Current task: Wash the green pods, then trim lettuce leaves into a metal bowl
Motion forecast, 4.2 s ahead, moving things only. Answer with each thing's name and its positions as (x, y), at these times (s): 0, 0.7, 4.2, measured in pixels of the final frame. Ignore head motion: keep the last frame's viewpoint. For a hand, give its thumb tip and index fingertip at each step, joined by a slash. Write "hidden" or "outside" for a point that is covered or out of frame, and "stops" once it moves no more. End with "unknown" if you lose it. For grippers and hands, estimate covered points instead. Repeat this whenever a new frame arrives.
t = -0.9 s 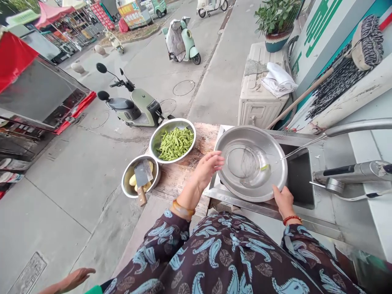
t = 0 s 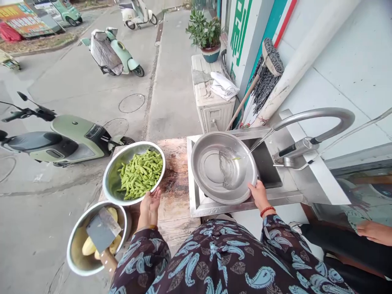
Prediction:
wide shallow steel basin: (224, 168) (221, 169) (205, 159)
metal bowl of green pods: (134, 172) (143, 181) (143, 181)

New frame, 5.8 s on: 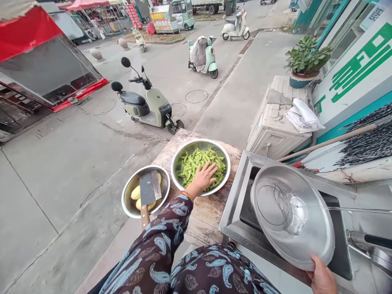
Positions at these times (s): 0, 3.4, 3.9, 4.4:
wide shallow steel basin: (292, 216) (290, 212) (283, 203) (289, 206)
left hand: (216, 179)/(219, 169) (177, 198)/(178, 202) (290, 202)/(284, 197) (263, 193)/(250, 189)
right hand: (308, 253)/(312, 255) (306, 249)/(307, 253) (313, 246)/(304, 243) (319, 248)/(308, 247)

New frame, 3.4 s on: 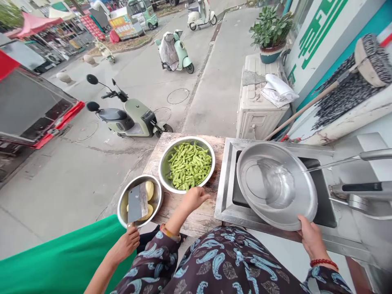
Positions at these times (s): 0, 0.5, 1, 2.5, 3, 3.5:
wide shallow steel basin: (276, 185) (267, 179) (272, 181) (259, 186) (210, 172) (162, 158)
left hand: (156, 203)/(160, 206) (261, 177)/(257, 174) (240, 175)/(231, 175) (242, 210)/(236, 203) unknown
right hand: (294, 214)/(297, 217) (298, 210)/(292, 210) (302, 210)/(294, 212) (311, 216)/(295, 209) (307, 216)/(296, 209) (299, 215)/(293, 209)

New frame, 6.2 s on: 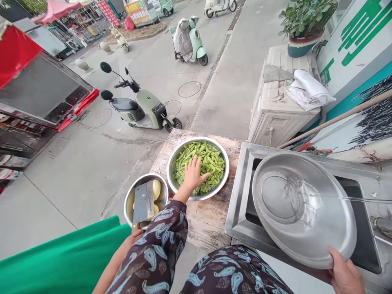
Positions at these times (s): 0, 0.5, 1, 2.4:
wide shallow steel basin: hidden hidden (305, 211) (291, 199)
left hand: (209, 173)/(201, 157) (220, 177)/(218, 164) (219, 170)/(218, 160) (212, 164)/(208, 155)

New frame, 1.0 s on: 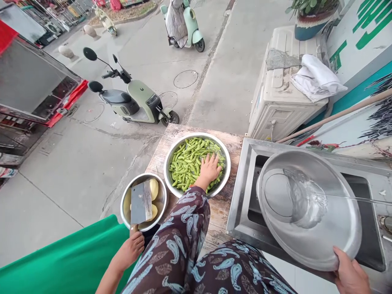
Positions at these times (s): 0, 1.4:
wide shallow steel basin: (308, 208) (295, 197)
left hand: (219, 168)/(218, 158) (212, 163)/(208, 152)
right hand: (327, 247)/(332, 248) (332, 238)/(328, 238)

